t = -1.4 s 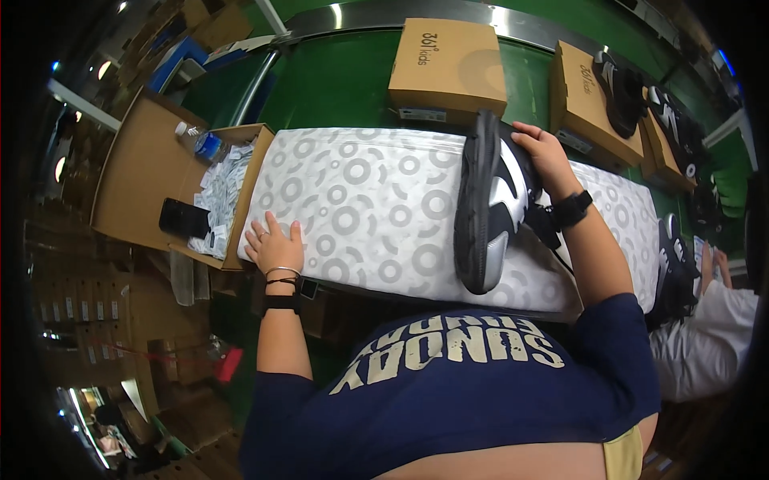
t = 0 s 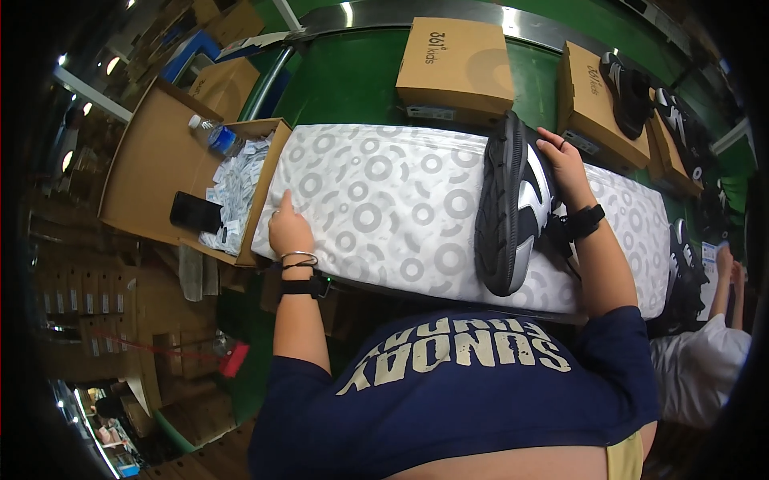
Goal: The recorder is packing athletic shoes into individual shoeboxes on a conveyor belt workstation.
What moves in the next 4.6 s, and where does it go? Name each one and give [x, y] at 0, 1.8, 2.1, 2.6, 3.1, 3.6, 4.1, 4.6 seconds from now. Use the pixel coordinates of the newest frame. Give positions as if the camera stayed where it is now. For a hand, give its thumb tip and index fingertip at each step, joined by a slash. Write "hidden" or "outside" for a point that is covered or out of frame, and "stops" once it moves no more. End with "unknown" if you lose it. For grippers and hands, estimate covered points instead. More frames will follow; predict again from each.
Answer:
black and silver sneaker: [514, 202] [487, 262] hidden hidden hidden hidden hidden hidden
patterned white wrapping paper sheet: [415, 210] [526, 215] [533, 222] [515, 224] [488, 249] [493, 246] [519, 245] [513, 228]
left hand: [296, 212]/[281, 194] [526, 180]/[543, 161] [526, 169]/[547, 168] [545, 209]/[565, 183] [550, 216]/[581, 193] [559, 219]/[579, 195] [554, 243]/[590, 205] [551, 244]/[586, 208]
right hand: [540, 141]/[535, 131] [526, 237]/[526, 209] [506, 321]/[509, 308] [559, 294]/[568, 260] [551, 286]/[562, 247] [524, 314]/[527, 307] [616, 159]/[624, 141] [632, 120]/[638, 98]

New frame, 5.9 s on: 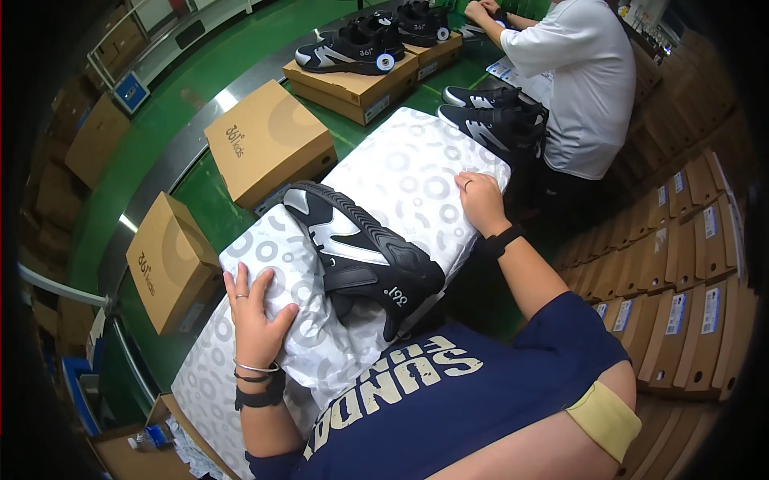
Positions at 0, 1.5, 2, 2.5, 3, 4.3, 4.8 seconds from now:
black and silver sneaker: [367, 254] [367, 254] [367, 254] hidden hidden [242, 216] hidden
patterned white wrapping paper sheet: [318, 300] [313, 276] [313, 275] [349, 257] [332, 258] [199, 178] [216, 204]
brown 361 kids shoebox: [269, 144] [269, 144] [269, 144] [269, 144] [219, 187] [225, 213] [225, 213]
left hand: [289, 312]/[269, 274] [287, 292]/[271, 268] [300, 304]/[259, 259] [281, 287]/[251, 239] [200, 249]/[212, 267] [188, 213]/[182, 208] [175, 438]/[180, 442]
right hand: [461, 183]/[460, 179] [463, 169]/[460, 155] [381, 280]/[358, 277] [346, 146]/[343, 136] [260, 181]/[271, 184] [242, 186]/[241, 172] [330, 224]/[312, 207]

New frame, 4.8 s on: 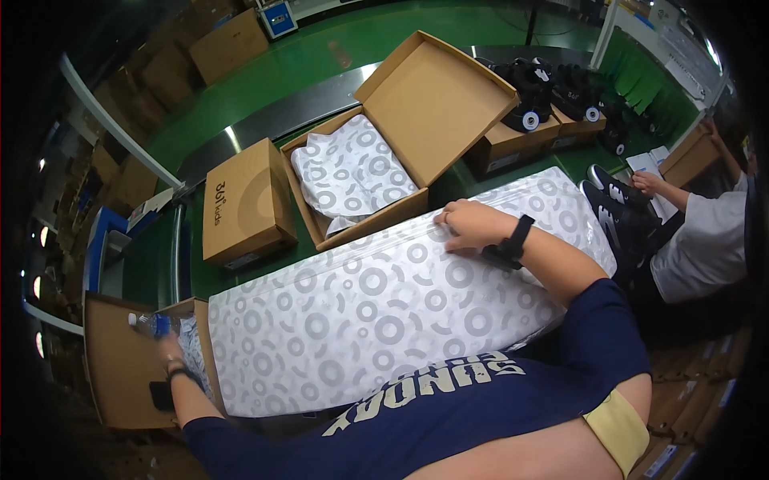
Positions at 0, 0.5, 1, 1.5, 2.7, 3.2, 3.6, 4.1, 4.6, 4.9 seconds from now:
black and silver sneaker: [521, 102] [521, 102] [521, 102] [521, 102] [418, 218] [405, 296] [406, 290] [410, 289] [412, 370] hidden
patterned white wrapping paper sheet: [396, 294] [396, 294] [396, 294] [396, 294] [396, 294] [396, 294] [396, 294] [314, 367] [430, 226] [453, 279]
brown 361 kids shoebox: [358, 186] [358, 186] [358, 186] [342, 178] [295, 187] stops
left hand: [174, 343]/[176, 348] [204, 381]/[204, 385] [211, 251]/[214, 254] [306, 214]/[286, 205] [402, 267]/[401, 237] [256, 378]/[230, 377] [259, 383]/[237, 381] [238, 393]/[233, 380] [378, 343]/[371, 235] [414, 315]/[416, 272]
right hand: [444, 245]/[434, 220] [450, 242]/[444, 218] [459, 209]/[466, 199] [423, 166]/[442, 145] [478, 166]/[464, 103] [401, 225]/[397, 218] [405, 223]/[399, 216] [414, 224]/[412, 207] [425, 150]/[412, 134] [502, 228]/[503, 194]

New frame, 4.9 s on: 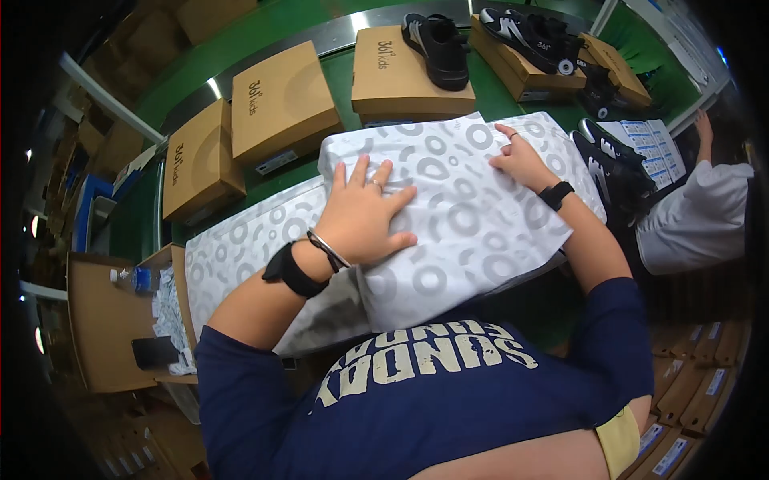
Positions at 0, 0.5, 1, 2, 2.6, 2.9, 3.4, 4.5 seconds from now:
patterned white wrapping paper sheet: [445, 216] [427, 236] [429, 216] [399, 220] [378, 239] [395, 226] [415, 217] [408, 210]
brown 361 kids shoebox: [408, 78] [408, 78] [408, 78] [408, 78] [408, 78] [408, 78] [402, 71] [378, 27]
left hand: [407, 232]/[409, 187] [410, 235]/[418, 194] [401, 236]/[414, 195] [392, 234]/[404, 188] [373, 242]/[393, 207] [403, 155]/[379, 122] [320, 136]/[316, 127] [309, 60]/[313, 63]
right hand: [496, 161]/[498, 130] [319, 161]/[330, 148] [368, 79]/[372, 65] [485, 260]/[486, 255] [569, 206]/[571, 202] [510, 234]/[502, 218] [438, 94]/[437, 73] [442, 64]/[439, 39]

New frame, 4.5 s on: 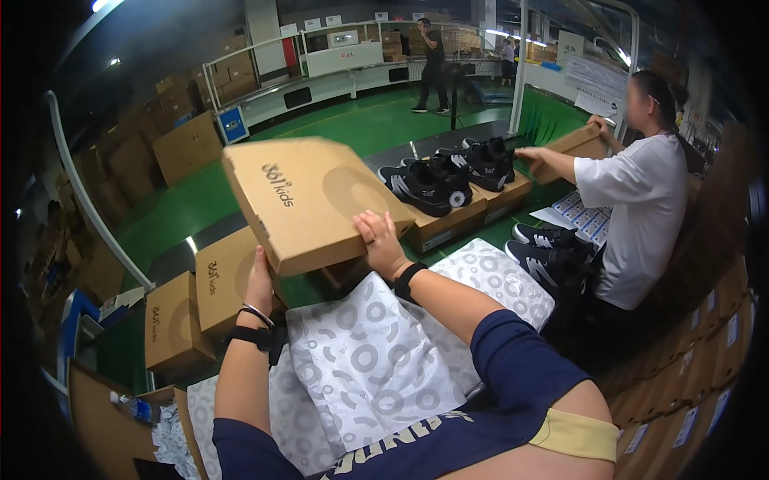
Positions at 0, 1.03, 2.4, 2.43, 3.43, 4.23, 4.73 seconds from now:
black and silver sneaker: [421, 188] [421, 188] [421, 188] [421, 188] [421, 188] [302, 231] [284, 339]
brown 361 kids shoebox: [315, 210] [315, 269] [316, 271] [317, 272] [312, 257] [242, 283] [242, 283]
brown 361 kids shoebox: [445, 220] [445, 220] [445, 220] [445, 220] [405, 235] [309, 257] [309, 257]
left hand: [265, 247]/[270, 245] [276, 313]/[267, 305] [152, 374]/[152, 374] [153, 376]/[153, 376] [307, 302]/[292, 274] [272, 326]/[261, 307] [305, 359]/[311, 345]
right hand: [371, 233]/[363, 213] [395, 262]/[401, 260] [351, 312]/[342, 302] [351, 314]/[341, 302] [386, 243]/[416, 241] [309, 253]/[304, 233] [324, 282]/[319, 253]

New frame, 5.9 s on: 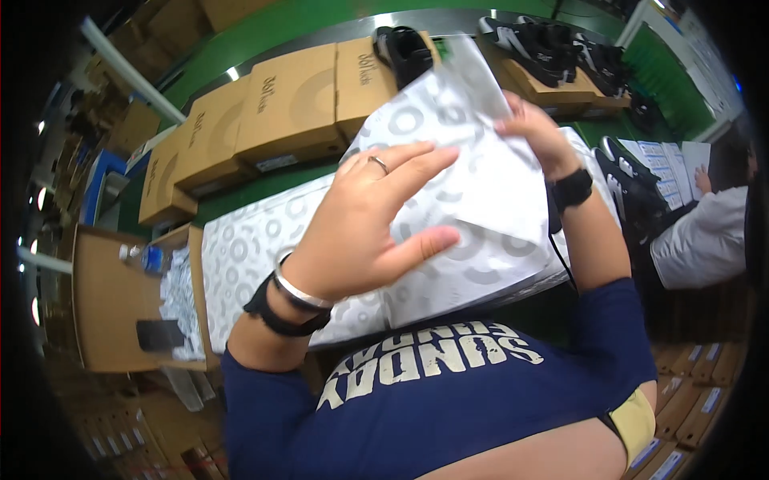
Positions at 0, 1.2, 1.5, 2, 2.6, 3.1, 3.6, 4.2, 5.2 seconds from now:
patterned white wrapping paper sheet: [451, 180] [415, 248] [409, 252] [479, 200] [440, 217] stops
brown 361 kids shoebox: [370, 86] [370, 86] [370, 86] [370, 86] [369, 81] [391, 50] [420, 68] [395, 97] [395, 97]
left hand: [455, 238]/[451, 161] [429, 244]/[440, 187] [416, 250]/[431, 192] [422, 90]/[414, 102] [363, 172]/[354, 137] [375, 49]/[315, 13] [381, 42]/[366, 32] [337, 136]/[335, 130] [179, 174]/[184, 183]
right hand: [487, 133]/[472, 104] [581, 216]/[582, 206] [583, 213]/[583, 207] [497, 384]/[471, 366] [407, 116]/[390, 78] [460, 63]/[458, 36] [481, 50]/[489, 21] [493, 115]/[500, 122] [460, 147]/[448, 121]

